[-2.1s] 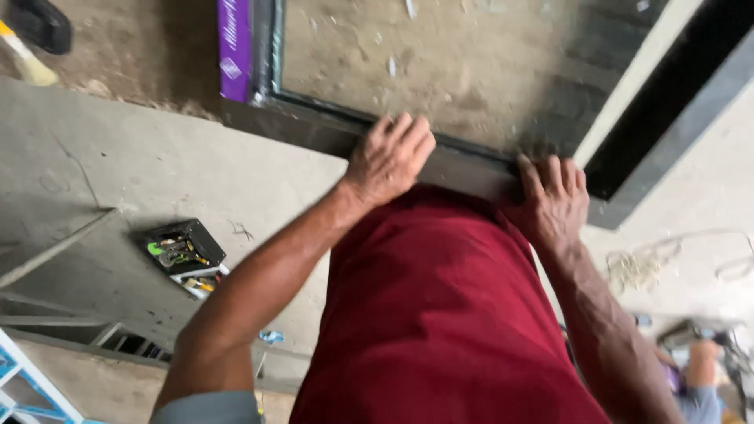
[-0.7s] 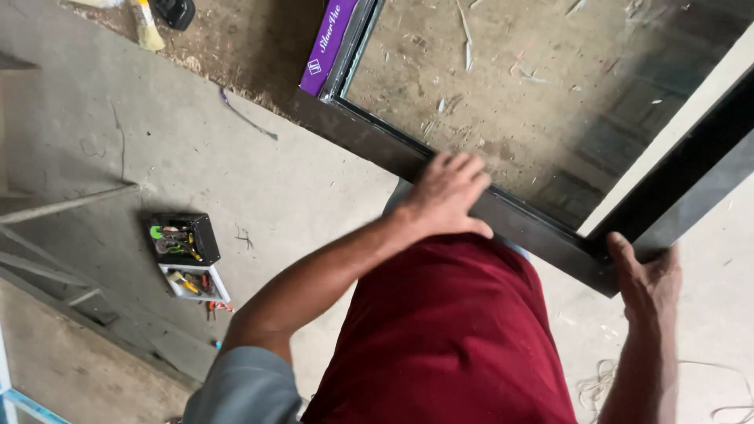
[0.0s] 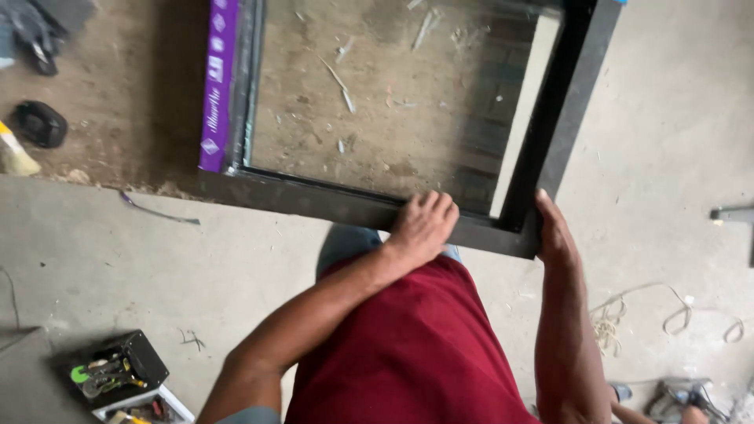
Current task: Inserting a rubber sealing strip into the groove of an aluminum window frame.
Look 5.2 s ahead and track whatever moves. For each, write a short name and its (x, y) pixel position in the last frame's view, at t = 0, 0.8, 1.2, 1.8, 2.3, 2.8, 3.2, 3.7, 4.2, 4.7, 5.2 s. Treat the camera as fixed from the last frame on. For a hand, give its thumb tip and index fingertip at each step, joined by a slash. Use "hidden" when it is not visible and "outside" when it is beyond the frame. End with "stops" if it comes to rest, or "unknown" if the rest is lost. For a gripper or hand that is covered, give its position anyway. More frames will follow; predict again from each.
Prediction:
black aluminum window frame with glass pane: (395, 88) (397, 94) (396, 82) (405, 94) (429, 116) (427, 119) (400, 121) (418, 103) (403, 93) (405, 102) (413, 76)
left hand: (443, 249)/(452, 207) (394, 105)/(354, 62) (392, 72)/(351, 25) (399, 74)/(357, 46) (478, 224)/(423, 219) (472, 219)/(470, 211) (465, 220)/(467, 214) (463, 211)/(404, 225) (441, 202)/(390, 232) (445, 201)/(395, 238) (440, 193)/(396, 235)
right hand: (532, 187)/(525, 186) (559, 175)/(525, 176) (542, 178)/(527, 185) (540, 169)/(529, 166) (591, 129)/(555, 123) (498, 250)/(492, 213) (491, 258)/(491, 223) (596, 138)/(597, 114) (671, 67)/(669, 57) outside outside

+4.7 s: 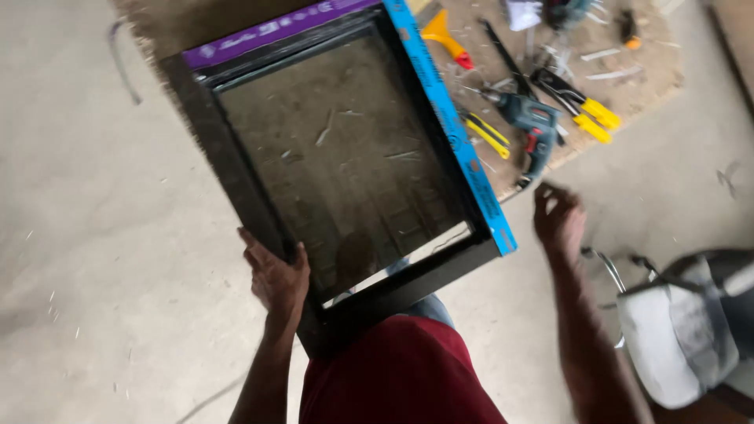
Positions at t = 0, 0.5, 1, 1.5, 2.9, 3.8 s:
black aluminum window frame with glass pane: (342, 165) (362, 161) (349, 156) (336, 166) (327, 190) (346, 165)
long black sealing strip: (509, 61) (509, 61) (566, 1) (518, 214) (530, 260) (522, 230)
left hand: (298, 248)/(239, 232) (303, 242)/(242, 233) (299, 239)/(238, 232) (309, 303)/(267, 298) (282, 356)/(268, 325) (313, 314)/(303, 305)
right hand: (540, 189)/(538, 188) (516, 64)/(521, 65) outside (494, 224)/(513, 226) (492, 235)/(506, 249) (514, 222)/(517, 229)

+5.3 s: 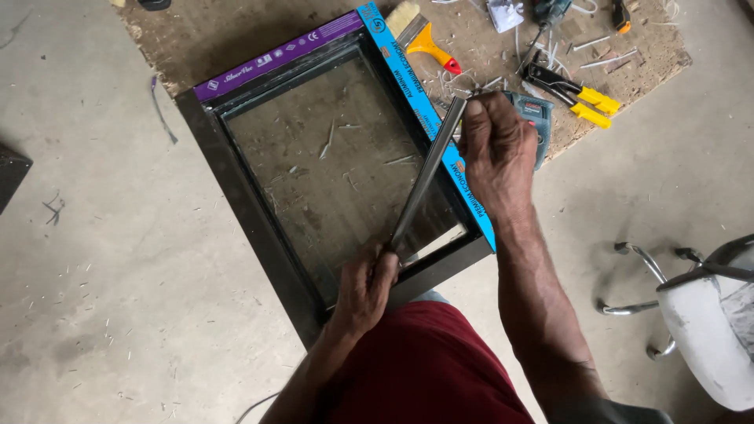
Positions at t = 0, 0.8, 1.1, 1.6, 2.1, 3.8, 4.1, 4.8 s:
long black sealing strip: (422, 188) (399, 237) (380, 238) (328, 242) (277, 208) (209, 357) (194, 319) (315, 248)
left hand: (382, 249)/(397, 237) (392, 254)/(416, 283) (366, 247)/(395, 245) (322, 267)/(360, 288) (249, 184)/(276, 161) (217, 368)/(237, 346) (204, 330)/(217, 310) (305, 259)/(313, 248)
right hand: (475, 105)/(458, 119) (441, 129)/(433, 158) (395, 149)/(395, 177) (350, 171)/(339, 93) (347, 191)/(350, 204) (296, 118)/(282, 117) (457, 54)/(459, 63) (407, 283)/(403, 271)

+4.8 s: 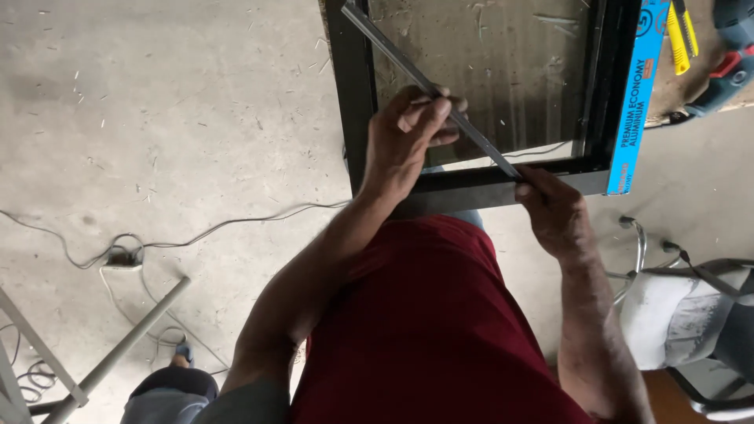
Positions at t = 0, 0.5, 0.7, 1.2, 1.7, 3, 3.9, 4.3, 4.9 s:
long black sealing strip: (436, 94) (463, 96) (471, 104) (471, 109) (501, 128) (487, 169) (484, 173) stops
left hand: (448, 105)/(448, 93) (467, 103)/(472, 79) (474, 109)/(479, 86) (473, 108)/(476, 90) (515, 134)/(509, 117) (454, 172)/(451, 170) (454, 174)/(451, 178) (455, 170)/(456, 169) (468, 177)/(462, 170)
right hand: (516, 186)/(515, 169) (535, 168)/(529, 156) (541, 155)/(534, 139) (534, 155)/(530, 134) (589, 101)/(566, 101) (577, 151)/(575, 157) (582, 153)/(564, 161) (588, 158)/(574, 168) (516, 167)/(518, 167)

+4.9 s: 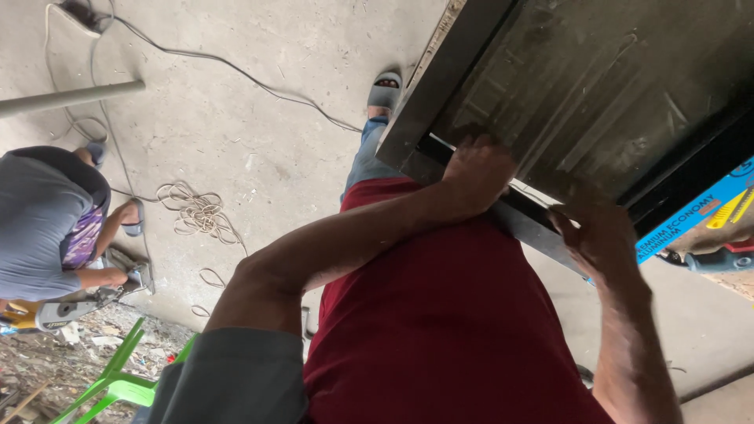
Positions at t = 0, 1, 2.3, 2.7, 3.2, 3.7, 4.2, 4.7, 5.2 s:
black aluminum window frame with glass pane: (595, 100) (582, 124) (587, 136) (580, 134) (570, 140) (575, 128) (575, 128) (575, 128) (585, 119)
long black sealing strip: (522, 203) (503, 182) (540, 200) (537, 197) (539, 200) (545, 201) (540, 204) (555, 211) (522, 187)
left hand: (502, 190)/(502, 180) (431, 123)/(423, 79) (439, 128)/(425, 76) (446, 121)/(423, 78) (444, 123)/(420, 70) (453, 172)/(468, 160) (429, 179)/(466, 160) (472, 177)/(468, 158) (470, 157)/(478, 157)
right hand: (554, 213)/(554, 214) (528, 206)/(522, 199) (472, 154)/(470, 158) (472, 158)/(465, 153) (471, 168)/(470, 168) (473, 167)/(471, 161) (483, 168)/(475, 166) (485, 178)/(492, 176) (523, 238)/(553, 209)

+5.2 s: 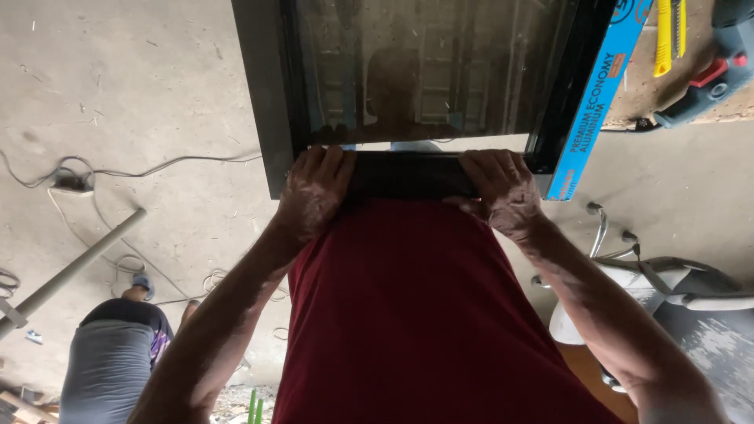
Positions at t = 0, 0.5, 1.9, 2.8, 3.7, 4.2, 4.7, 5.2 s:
black aluminum window frame with glass pane: (430, 65) (426, 63) (451, 12) (430, 9) outside outside outside outside
left hand: (343, 161)/(351, 157) (344, 165)/(347, 160) (433, 137)/(421, 59) (474, 99)/(478, 29) (283, 100)/(273, 29) (232, 45)/outside outside outside
right hand: (447, 200)/(462, 158) (469, 196)/(484, 158) (638, 135)/(614, 118) (600, 113)/(599, 91) (329, 27)/(393, 3) outside outside outside

